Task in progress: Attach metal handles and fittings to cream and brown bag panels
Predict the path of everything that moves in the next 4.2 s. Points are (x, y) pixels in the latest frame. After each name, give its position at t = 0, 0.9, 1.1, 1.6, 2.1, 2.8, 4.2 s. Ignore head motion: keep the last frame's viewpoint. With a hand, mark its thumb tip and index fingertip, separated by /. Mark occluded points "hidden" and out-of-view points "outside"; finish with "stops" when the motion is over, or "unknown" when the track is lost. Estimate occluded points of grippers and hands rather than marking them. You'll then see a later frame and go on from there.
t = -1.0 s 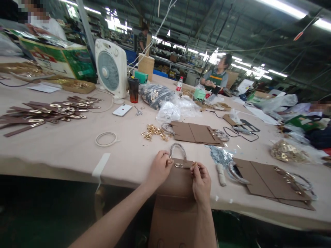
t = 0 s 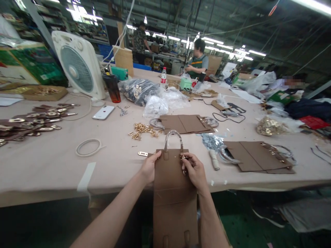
small gold metal fitting: (183, 158) (177, 156) (177, 157) (176, 156) hidden hidden hidden
right hand: (184, 159)/(183, 156) (180, 159)/(178, 155) (181, 159)/(178, 155) (180, 160)/(176, 154) (181, 161)/(174, 154) (177, 160)/(173, 154) (180, 170)/(172, 156)

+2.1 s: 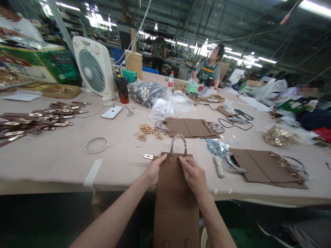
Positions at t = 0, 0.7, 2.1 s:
right hand: (185, 165)/(179, 157) (182, 164)/(178, 157) (184, 174)/(176, 160)

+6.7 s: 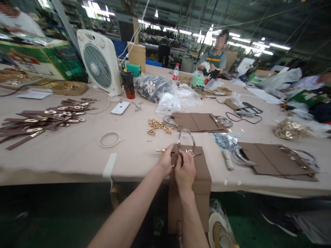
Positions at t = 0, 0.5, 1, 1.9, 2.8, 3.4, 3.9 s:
brown and cream bag panel with handle: (189, 191) (190, 192) (188, 185) stops
right hand: (181, 156)/(179, 151) (183, 152)/(182, 147) (184, 149)/(181, 146) (185, 156)/(185, 154) (184, 155)/(184, 149) (182, 153)/(182, 148) (180, 153)/(179, 147)

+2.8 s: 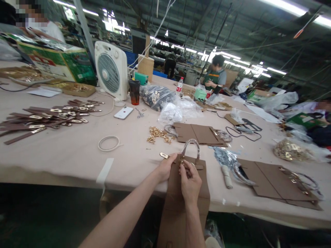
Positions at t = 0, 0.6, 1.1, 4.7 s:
brown and cream bag panel with handle: (185, 200) (186, 201) (184, 200) (189, 188)
left hand: (179, 154)/(183, 155) (179, 155)/(184, 155) (178, 154)/(182, 154) (174, 160)/(173, 163)
right hand: (183, 167)/(183, 161) (181, 165)/(181, 160) (179, 164)/(178, 158) (157, 137)/(150, 128)

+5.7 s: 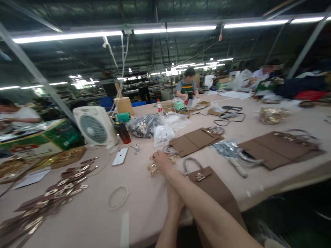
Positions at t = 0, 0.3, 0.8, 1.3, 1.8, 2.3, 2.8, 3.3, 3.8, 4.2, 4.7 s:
brown and cream bag panel with handle: (215, 201) (216, 207) (215, 216) (217, 226) (217, 223) stops
small gold metal fitting: (153, 158) (159, 156) hidden hidden hidden hidden hidden hidden (210, 188) (210, 186) (220, 168)
left hand: (187, 179)/(187, 182) (188, 178)/(186, 178) (182, 175)/(173, 165) (199, 181)/(202, 176) (205, 185)/(204, 174) (209, 188)/(206, 178) (206, 185)/(204, 178) (208, 187)/(204, 181) (208, 188)/(206, 183) (208, 187)/(205, 180) (200, 181)/(198, 180)
right hand: (155, 159)/(153, 158) (161, 156)/(157, 155) (209, 174)/(210, 170) (206, 184)/(205, 171) (210, 182)/(208, 170) (209, 181)/(207, 172) (208, 182)/(207, 180) (208, 183)/(206, 181) (209, 183)/(208, 183) (209, 182)/(207, 181) (223, 170)/(222, 169)

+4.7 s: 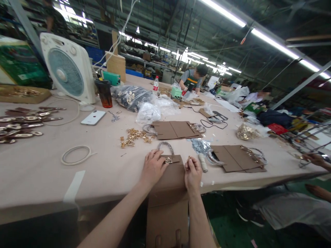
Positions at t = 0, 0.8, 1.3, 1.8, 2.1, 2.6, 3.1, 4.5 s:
small gold metal fitting: (189, 158) (184, 159) (181, 160) (180, 159) (179, 159) (179, 159) (178, 159) (181, 162)
left hand: (168, 163)/(166, 162) (179, 152)/(179, 155) (179, 171)/(173, 156) (179, 169)/(172, 156) (179, 169)/(172, 156) (177, 168)/(172, 156) (173, 162)/(174, 156) (162, 163)/(161, 157)
right hand: (191, 160)/(190, 159) (177, 161)/(176, 159) (181, 160)/(181, 158) (181, 161)/(180, 159) (181, 161)/(180, 159) (178, 161)/(177, 159) (182, 161)/(186, 153) (186, 163)/(193, 155)

